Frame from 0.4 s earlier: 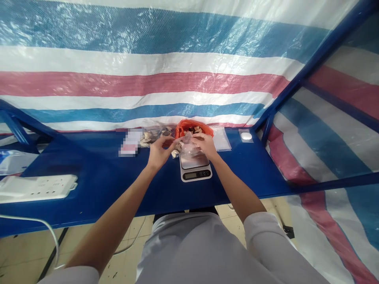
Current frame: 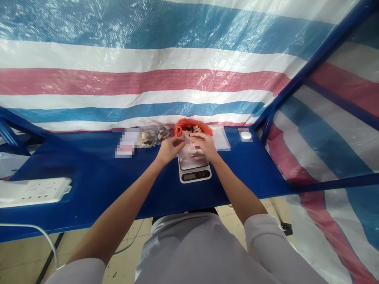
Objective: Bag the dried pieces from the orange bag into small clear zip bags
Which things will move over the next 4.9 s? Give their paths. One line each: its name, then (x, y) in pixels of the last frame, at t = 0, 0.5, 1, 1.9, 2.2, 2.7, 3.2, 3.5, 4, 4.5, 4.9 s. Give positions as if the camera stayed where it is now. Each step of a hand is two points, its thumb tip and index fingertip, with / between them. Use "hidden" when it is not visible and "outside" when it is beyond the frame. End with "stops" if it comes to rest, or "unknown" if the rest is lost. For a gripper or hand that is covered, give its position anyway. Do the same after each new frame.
right hand: (189, 137)/(188, 135) (187, 141)/(186, 136) (187, 141)/(185, 139) (190, 140)/(190, 144) (190, 141)/(190, 143) (186, 144)/(186, 146) (189, 144)/(189, 149) (189, 144)/(190, 150) (191, 142)/(190, 147) (187, 145)/(187, 148) (186, 144)/(186, 150)

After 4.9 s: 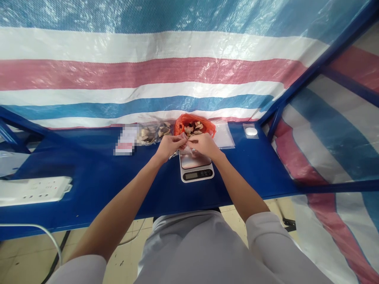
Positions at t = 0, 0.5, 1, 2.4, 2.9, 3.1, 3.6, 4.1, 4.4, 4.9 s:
small clear zip bag: (183, 147) (182, 147) (182, 148) (183, 145) (181, 141) (182, 139) (184, 138) (183, 124) (185, 119) (188, 117)
left hand: (189, 140)/(187, 144) (187, 141)/(184, 146) (186, 144)/(183, 148) (180, 140)/(176, 143) (179, 136)/(177, 133) (181, 143)/(183, 130) (177, 151)/(178, 140) (174, 132)/(171, 124) (178, 124)/(176, 119) (178, 117)/(178, 112)
right hand: (187, 142)/(188, 148) (189, 143)/(191, 149) (187, 144)/(189, 150) (189, 138)/(193, 142) (189, 136)/(190, 139) (186, 132)/(186, 132) (191, 125)/(192, 129) (200, 117)/(199, 118) (198, 113)/(197, 114) (199, 112)/(198, 111)

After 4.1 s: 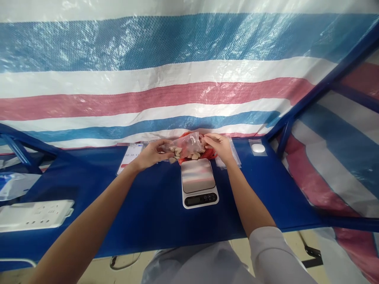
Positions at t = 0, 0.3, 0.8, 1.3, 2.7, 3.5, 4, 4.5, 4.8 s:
small clear zip bag: (185, 146) (188, 141) (190, 137) (193, 133) (191, 136) stops
left hand: (176, 155)/(174, 146) (181, 147)/(179, 140) (180, 139)/(181, 132) (189, 132)/(191, 125) (189, 129)/(187, 127) (187, 130)/(184, 130) (189, 129)/(186, 129) (189, 124)/(185, 127) (190, 128)/(186, 129)

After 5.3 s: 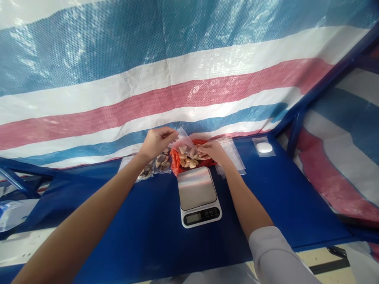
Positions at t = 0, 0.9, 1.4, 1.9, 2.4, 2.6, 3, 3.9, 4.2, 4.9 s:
small clear zip bag: (183, 142) (181, 141) (181, 140) (182, 141) (181, 142) (182, 143) (182, 144) (181, 144) (182, 144) (191, 159)
left hand: (180, 134)/(178, 138) (173, 137)/(172, 139) (173, 137)/(171, 139) (173, 140)/(171, 142) (173, 138)/(170, 138) (177, 138)/(175, 140) (173, 141)/(171, 141) (171, 140)/(169, 141) (176, 142)/(175, 137) (179, 160)/(180, 159)
right hand: (195, 148)/(197, 152) (196, 147)/(194, 149) (196, 146)/(195, 148) (198, 145)/(198, 145) (196, 145)/(198, 145) (194, 147)/(195, 147) (197, 146)/(198, 146) (192, 147)/(194, 146) (195, 149)/(196, 147) (205, 157)/(205, 154)

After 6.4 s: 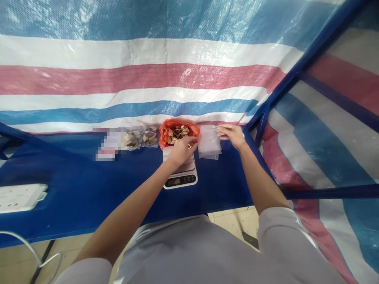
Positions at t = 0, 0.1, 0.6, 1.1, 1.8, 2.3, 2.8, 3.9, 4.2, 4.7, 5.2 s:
left hand: (198, 145)/(199, 142) (202, 146)/(205, 143) (210, 154)/(211, 153) (210, 154)/(208, 154) (210, 156)/(208, 153) (210, 155)/(208, 152) (197, 150)/(198, 147) (159, 162)/(159, 152) (159, 162)/(159, 152) (147, 148)/(149, 141) (139, 145)/(143, 135)
right hand: (217, 127)/(217, 128) (218, 125)/(218, 126) (214, 125)/(215, 125) (212, 127)/(211, 126) (205, 138)/(202, 134) (204, 137)/(201, 133) (207, 143)/(204, 141) (198, 160)/(197, 153) (198, 160)/(196, 153) (201, 151)/(199, 146) (198, 150)/(196, 145)

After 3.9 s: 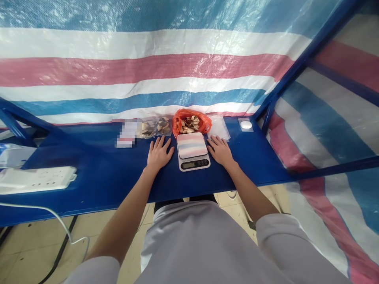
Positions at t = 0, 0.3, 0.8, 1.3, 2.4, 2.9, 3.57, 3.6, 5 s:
small clear zip bag of dried pieces: (147, 127) (147, 127) (147, 127) (145, 125) (147, 126) (150, 121) (180, 133) stops
left hand: (172, 148)/(171, 139) (172, 148)/(171, 139) (162, 133)/(163, 128) (153, 133)/(156, 124) (155, 132)/(156, 130) (156, 127)/(155, 124) (175, 137)/(177, 133) (175, 137)/(176, 133) (183, 133)/(182, 134)
right hand: (208, 146)/(206, 140) (208, 146)/(206, 140) (211, 137)/(209, 134) (207, 137)/(205, 133) (207, 138)/(205, 133) (209, 135)/(206, 131) (187, 124)/(183, 120) (186, 124)/(183, 121) (184, 128)/(182, 126)

